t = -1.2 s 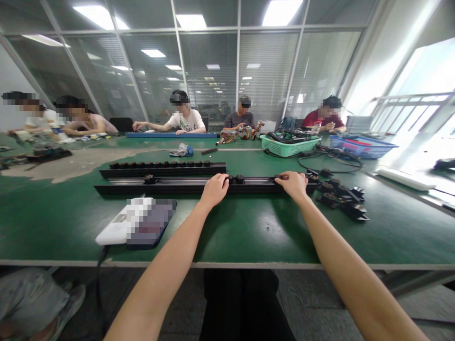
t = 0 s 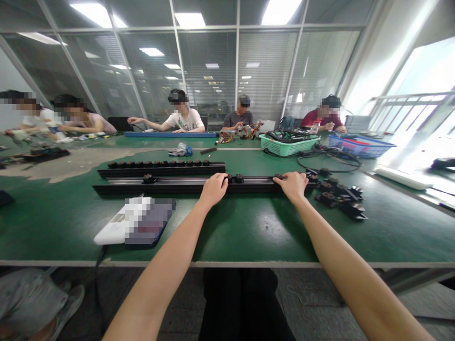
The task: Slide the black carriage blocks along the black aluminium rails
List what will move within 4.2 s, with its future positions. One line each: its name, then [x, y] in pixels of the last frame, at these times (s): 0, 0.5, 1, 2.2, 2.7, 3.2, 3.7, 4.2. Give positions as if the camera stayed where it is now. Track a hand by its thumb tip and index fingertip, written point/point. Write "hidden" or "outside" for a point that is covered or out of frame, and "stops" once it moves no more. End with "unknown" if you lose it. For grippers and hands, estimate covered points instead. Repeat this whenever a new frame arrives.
black carriage block: [282, 177] [284, 177] [285, 176] [288, 177] [289, 177] [291, 176] [293, 177] [295, 176]
right hand: [276, 177]/[282, 180] [278, 178]/[284, 180] [280, 177]/[285, 179] [283, 178]/[289, 179] [284, 178]/[291, 179] [286, 178]/[293, 179] [288, 178]/[295, 179] [290, 178]/[296, 179]

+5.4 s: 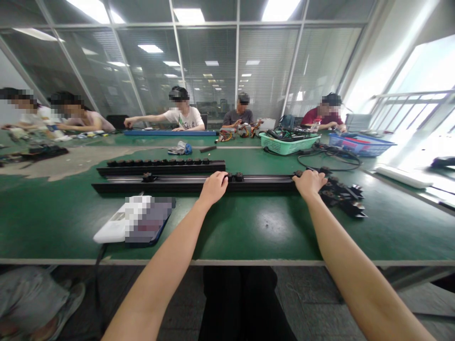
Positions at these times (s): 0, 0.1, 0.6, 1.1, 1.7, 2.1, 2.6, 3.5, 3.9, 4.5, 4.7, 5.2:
black carriage block: [299, 174] [299, 174] [301, 175] [304, 175] [312, 175] hidden hidden hidden hidden hidden hidden hidden
black carriage block: [148, 176] [148, 176] [148, 176] [148, 176] [148, 176] [148, 176] [148, 176] [148, 176] [150, 176] [171, 176] [173, 177] hidden
left hand: [226, 178]/[229, 175] [226, 178]/[229, 176] [226, 178]/[229, 175] [226, 178]/[229, 175] [226, 178]/[229, 175] [226, 178]/[229, 175] [226, 178]/[229, 176] [178, 170]/[166, 167] [167, 176]/[165, 173] [180, 174]/[183, 173] [185, 175]/[187, 173] [224, 173]/[222, 173]
right hand: [295, 177]/[303, 178] [295, 177]/[303, 177] [295, 177]/[301, 177] [300, 176]/[306, 176] [308, 177]/[315, 176] [327, 179]/[332, 177] [310, 171]/[311, 165] [257, 186]/[256, 184] [257, 185]/[256, 183] [237, 179]/[239, 175] stops

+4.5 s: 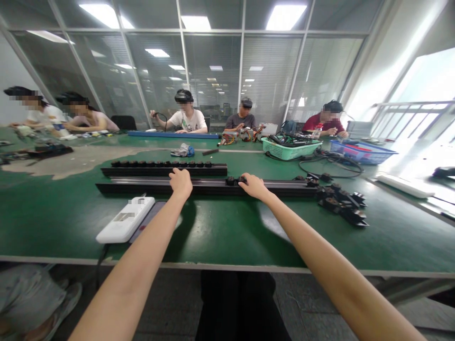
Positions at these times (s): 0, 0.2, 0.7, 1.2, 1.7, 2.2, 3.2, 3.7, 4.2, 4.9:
black carriage block: [242, 180] [242, 180] [241, 180] [246, 180] [249, 181] [251, 181] [257, 180] [259, 181] stops
left hand: [182, 177]/[185, 176] [187, 178]/[189, 176] [226, 177]/[224, 177] [231, 179]/[230, 180] [232, 182]/[232, 181] stops
right hand: [239, 183]/[240, 179] [240, 183]/[241, 179] [237, 181]/[240, 178] [243, 181]/[244, 179] [246, 181]/[247, 179] [248, 181]/[249, 180] [253, 181]/[256, 181] [255, 180]/[257, 180] stops

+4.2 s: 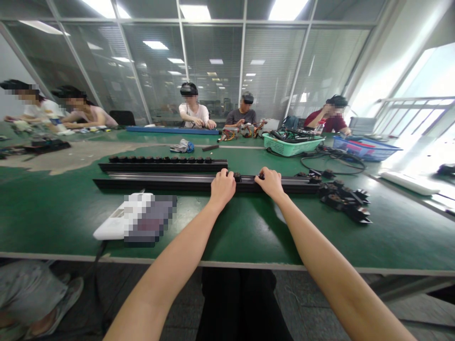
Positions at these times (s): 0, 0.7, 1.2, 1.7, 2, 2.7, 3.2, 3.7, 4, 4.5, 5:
black carriage block: [261, 176] [263, 177] [265, 176] [266, 176] [267, 176] [268, 175] [269, 175] [271, 176] [273, 175] [275, 175] [277, 176]
right hand: [257, 176]/[259, 176] [259, 176]/[261, 176] [261, 177]/[264, 176] [261, 177]/[263, 176] [262, 177]/[264, 176] [263, 177]/[266, 176] [265, 176]/[267, 176] [266, 176]/[269, 176] [267, 176]/[270, 176] [269, 176]/[274, 176] [270, 175]/[275, 175]

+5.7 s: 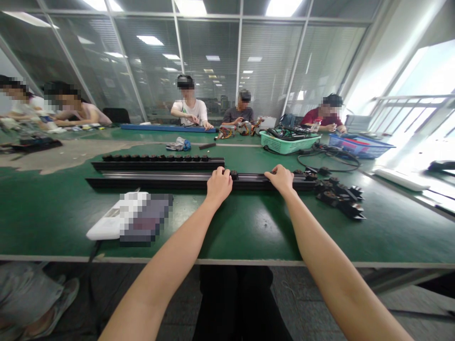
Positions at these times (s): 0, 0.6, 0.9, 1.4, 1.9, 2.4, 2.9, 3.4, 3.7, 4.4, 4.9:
black carriage block: [273, 173] [273, 174] [274, 174] [274, 174] [275, 173] [277, 173] [278, 173] [280, 173] [281, 173] [282, 174] [285, 174]
right hand: [267, 174]/[272, 174] [268, 174]/[272, 174] [267, 174]/[272, 174] [268, 174]/[273, 174] [269, 173]/[274, 174] [271, 173]/[276, 174] [272, 173]/[278, 174] [274, 173]/[280, 173] [275, 172]/[282, 173] [277, 172]/[283, 173] [280, 174]/[288, 174]

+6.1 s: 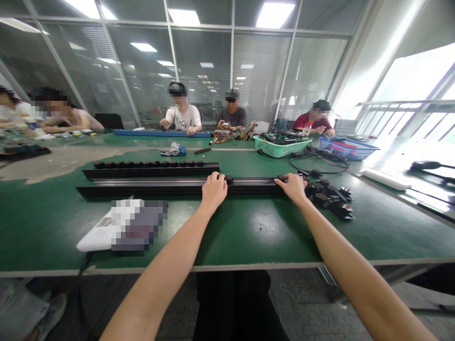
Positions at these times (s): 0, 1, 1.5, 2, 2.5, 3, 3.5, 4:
black carriage block: [282, 178] [286, 178] [287, 178] [290, 177] [292, 177] [293, 177] [296, 177] [299, 178]
right hand: [277, 179]/[283, 180] [279, 176]/[284, 181] [281, 175]/[286, 181] [283, 175]/[288, 181] [287, 176]/[291, 182] [289, 175]/[292, 181] [292, 175]/[295, 181] [296, 177]/[299, 180]

